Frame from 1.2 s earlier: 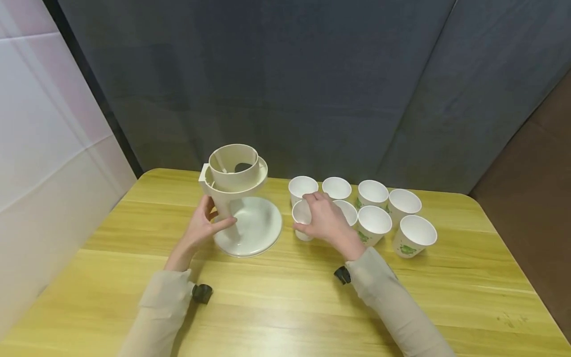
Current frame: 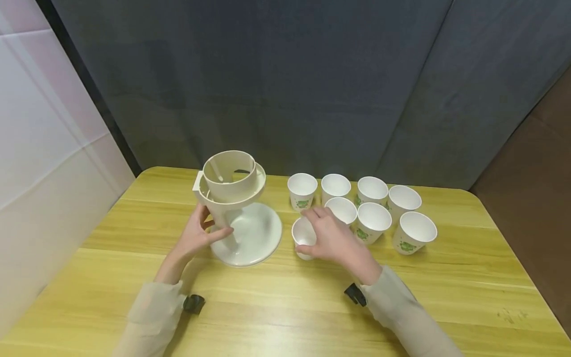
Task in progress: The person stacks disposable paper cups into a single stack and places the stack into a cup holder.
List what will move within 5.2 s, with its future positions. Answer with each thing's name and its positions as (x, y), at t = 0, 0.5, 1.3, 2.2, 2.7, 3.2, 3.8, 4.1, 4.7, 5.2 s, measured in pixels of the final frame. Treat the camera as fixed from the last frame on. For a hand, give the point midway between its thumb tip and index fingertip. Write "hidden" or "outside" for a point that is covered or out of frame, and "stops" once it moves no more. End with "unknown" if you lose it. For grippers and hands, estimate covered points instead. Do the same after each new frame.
white paper cup with green logo: (305, 237) (314, 246) (326, 255) stops
white paper cup with green logo: (415, 232) (415, 232) (415, 232) (415, 232) (415, 232) (415, 232) (416, 231) (416, 233) (413, 243) (400, 249)
left hand: (214, 211) (214, 212) (214, 220) (255, 247) (294, 246) (307, 248) (314, 251) stops
right hand: (287, 230) (295, 240) (307, 247) (368, 227) (403, 223) (404, 224) (402, 223) (402, 226) (397, 235) (382, 242)

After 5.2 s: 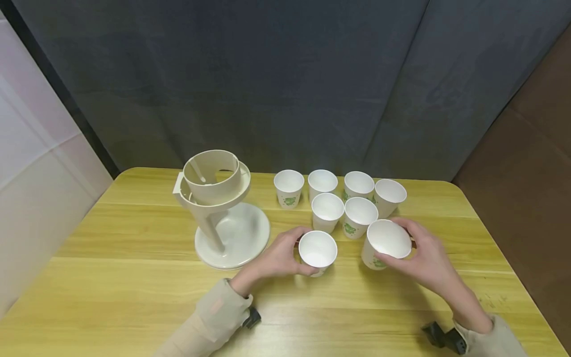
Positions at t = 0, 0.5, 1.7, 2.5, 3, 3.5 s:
white paper cup with green logo: (386, 244) (361, 237) (318, 240) (318, 248) stops
right hand: (369, 237) (346, 233) (302, 236) (301, 247) (302, 247) (322, 231)

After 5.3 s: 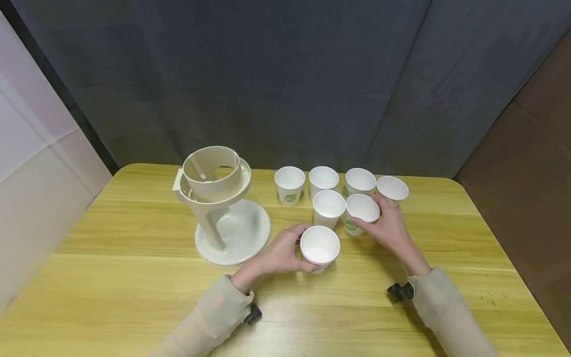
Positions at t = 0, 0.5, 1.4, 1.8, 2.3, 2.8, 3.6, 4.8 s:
white paper cup with green logo: (361, 213) (365, 216) (371, 233) (367, 239) (365, 227) (343, 223) (323, 237) (320, 244)
right hand: (348, 211) (351, 214) (357, 229) (355, 235) (351, 225) (329, 222) (308, 235) (305, 244)

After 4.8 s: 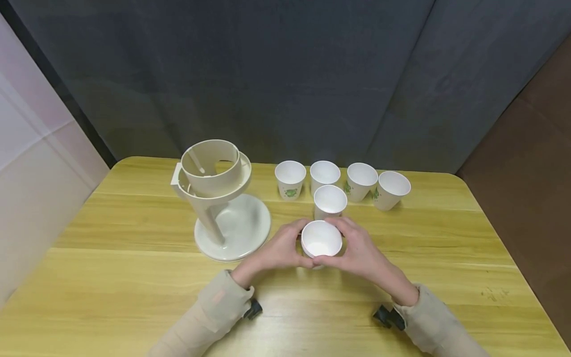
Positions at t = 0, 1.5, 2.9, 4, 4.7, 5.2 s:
white paper cup with green logo: (330, 202) (330, 202) (331, 201) (360, 207) (373, 212) (380, 216)
right hand: (306, 240) (328, 199) (318, 200) (345, 202) (358, 206) (365, 210)

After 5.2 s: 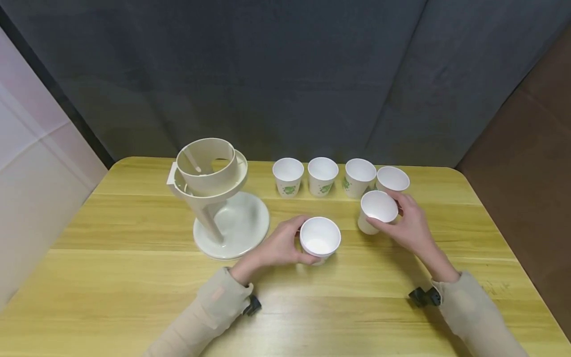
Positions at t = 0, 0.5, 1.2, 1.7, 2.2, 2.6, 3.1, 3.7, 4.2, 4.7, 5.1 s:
white paper cup with green logo: (377, 212) (380, 218) (379, 227) (378, 236) (372, 247) (369, 247) (367, 230) (339, 218) (326, 224) (322, 232) (320, 235)
right hand: (364, 206) (367, 214) (366, 225) (366, 234) (358, 243) (356, 245) (353, 229) (325, 217) (312, 223) (308, 231) (307, 235)

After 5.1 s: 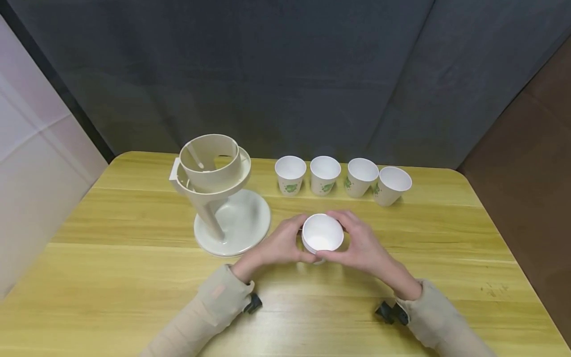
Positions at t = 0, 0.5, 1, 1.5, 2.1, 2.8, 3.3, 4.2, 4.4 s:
right hand: (309, 234) (309, 233) (323, 229) (356, 219) (381, 207) (393, 190) (393, 187) (383, 183) (381, 182)

